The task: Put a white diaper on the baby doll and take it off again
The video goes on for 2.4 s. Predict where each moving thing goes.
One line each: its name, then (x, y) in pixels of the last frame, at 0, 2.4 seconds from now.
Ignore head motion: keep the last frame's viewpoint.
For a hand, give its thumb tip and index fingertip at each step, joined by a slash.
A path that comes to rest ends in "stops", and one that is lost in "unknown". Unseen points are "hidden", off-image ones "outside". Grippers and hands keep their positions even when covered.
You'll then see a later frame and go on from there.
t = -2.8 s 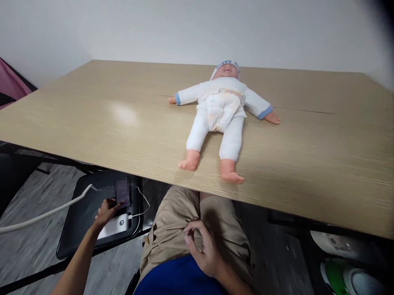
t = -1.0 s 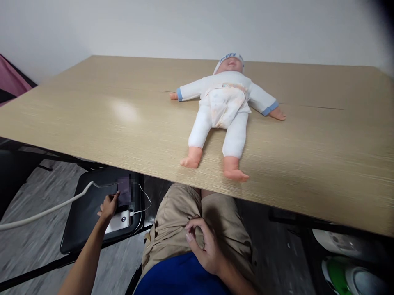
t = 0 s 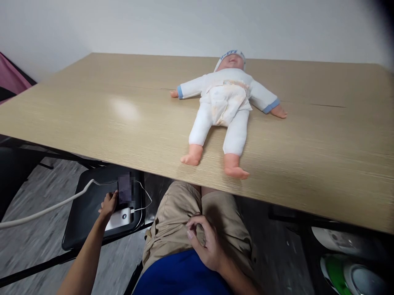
right hand: (191, 230)/(188, 228) (194, 218)/(191, 217)

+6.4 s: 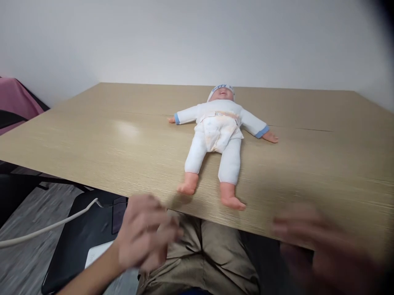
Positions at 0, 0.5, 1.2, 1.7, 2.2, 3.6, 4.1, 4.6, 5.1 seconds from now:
baby doll in white outfit: (219, 125) (219, 125) (219, 127) (257, 164) outside outside stops
white patterned diaper: (218, 131) (218, 131) (218, 131) (270, 178) outside outside stops
left hand: (163, 233)/(165, 230) (207, 112)/(203, 113) (199, 107)/(192, 106) (205, 148)/(197, 150) outside unknown
right hand: (282, 212)/(277, 205) (235, 116)/(238, 114) (242, 118)/(247, 110) (263, 130)/(254, 130) (226, 270)/(214, 244) (217, 236)/(210, 234) (228, 238)/(219, 233) outside outside

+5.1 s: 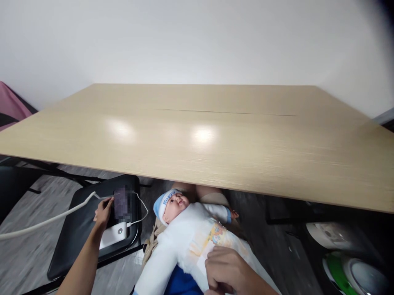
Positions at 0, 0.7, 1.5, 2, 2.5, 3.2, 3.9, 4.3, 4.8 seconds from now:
right hand: (201, 290)/(222, 294) outside outside outside outside outside outside stops

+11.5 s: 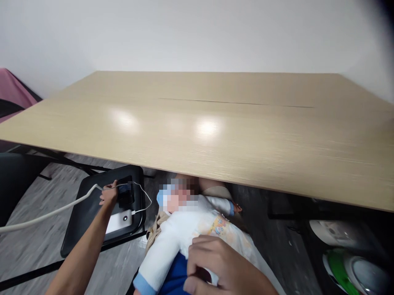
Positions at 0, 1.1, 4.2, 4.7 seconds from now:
baby doll in white outfit: (207, 236) (207, 236) (203, 247) (199, 242)
white patterned diaper: (231, 238) (234, 260) hidden hidden
left hand: (119, 176)/(118, 183) (230, 251)/(231, 244) outside/(269, 255) outside/(269, 267)
right hand: (183, 284)/(197, 284) (229, 220)/(228, 228) unknown

